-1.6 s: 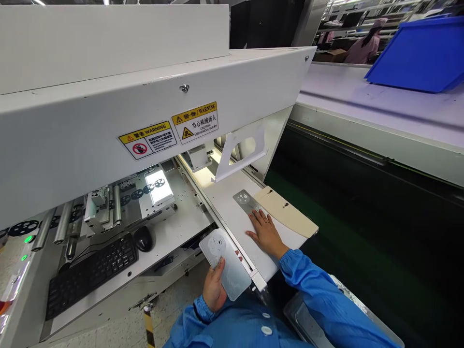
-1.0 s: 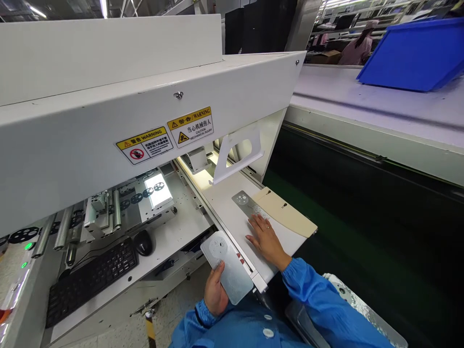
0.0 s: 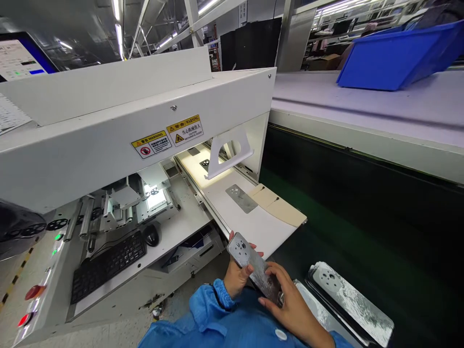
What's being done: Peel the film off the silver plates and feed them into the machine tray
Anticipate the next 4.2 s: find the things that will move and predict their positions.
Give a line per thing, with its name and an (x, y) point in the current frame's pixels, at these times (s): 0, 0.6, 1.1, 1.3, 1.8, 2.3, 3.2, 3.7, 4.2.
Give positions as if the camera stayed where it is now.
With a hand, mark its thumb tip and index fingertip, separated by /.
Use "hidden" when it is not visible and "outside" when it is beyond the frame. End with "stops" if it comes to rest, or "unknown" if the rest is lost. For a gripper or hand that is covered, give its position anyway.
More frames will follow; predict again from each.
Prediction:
silver plate: hidden hidden hidden hidden hidden hidden (272, 262) (258, 227) (253, 218)
bunch of silver plates: (254, 267) (264, 280) (267, 277) (265, 277) (263, 276) (263, 281) (254, 279) (236, 277) (235, 273)
left hand: (248, 266)/(242, 235) (250, 282)/(247, 243) (270, 305)/(268, 264) (277, 308)/(277, 272) (270, 283)/(269, 264) (270, 289)/(266, 270) (257, 281)/(257, 263) (237, 275)/(239, 259) (237, 270)/(239, 257)
right hand: (260, 295)/(263, 273) (271, 305)/(270, 284) (274, 304)/(274, 284) (273, 302)/(275, 282) (277, 290)/(279, 272) (274, 288)/(278, 276) (289, 263)/(290, 259) (268, 235)/(267, 225) (247, 241)/(251, 228)

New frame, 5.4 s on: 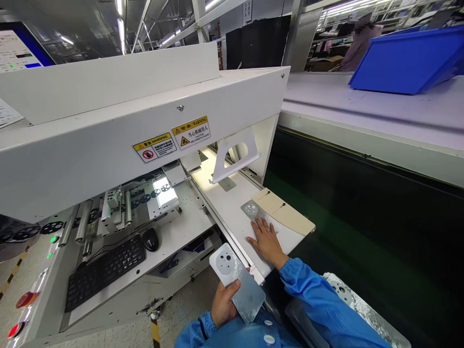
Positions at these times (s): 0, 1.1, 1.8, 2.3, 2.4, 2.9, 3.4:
bunch of silver plates: (237, 281) (241, 283) (249, 288) (255, 284) (261, 281) (373, 319) (356, 311)
left hand: (237, 279)/(238, 263) (239, 277)/(245, 271) (246, 280)/(251, 271) (256, 281)/(257, 267) (265, 282)/(268, 272) (310, 332)/(301, 295) (324, 312)/(339, 293)
right hand: (246, 235)/(251, 222) (257, 262)/(252, 254) (269, 273)/(262, 265) (268, 299)/(271, 274) (269, 311)/(274, 283) outside/(388, 333) outside/(369, 322)

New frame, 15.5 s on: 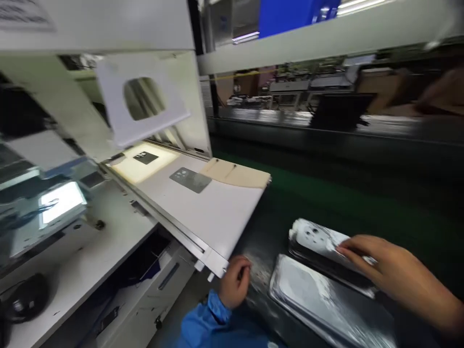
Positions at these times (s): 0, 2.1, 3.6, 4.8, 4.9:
silver plate: (330, 245) (256, 218) (216, 196) (213, 189) (213, 189)
right hand: (340, 250)/(337, 252) (287, 225)/(274, 213) (208, 229)/(210, 204) (204, 219)/(206, 198) (204, 219)/(206, 197)

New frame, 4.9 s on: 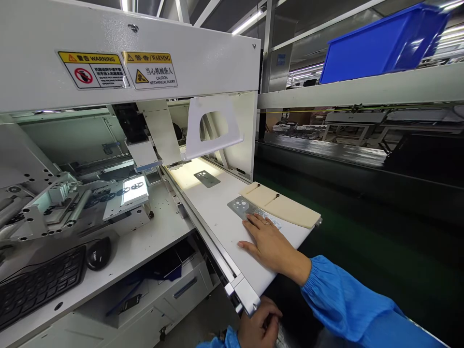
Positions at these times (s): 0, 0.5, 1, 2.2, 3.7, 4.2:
silver plate: (254, 215) (254, 214) (246, 210) (235, 206) stops
left hand: (272, 315)/(280, 317) (272, 317)/(281, 317) (271, 317)/(280, 318) (276, 318)/(283, 321) outside (300, 337)/(310, 333)
right hand: (238, 242)/(243, 220) (238, 242)/(243, 220) (242, 246)/(245, 222) outside outside outside

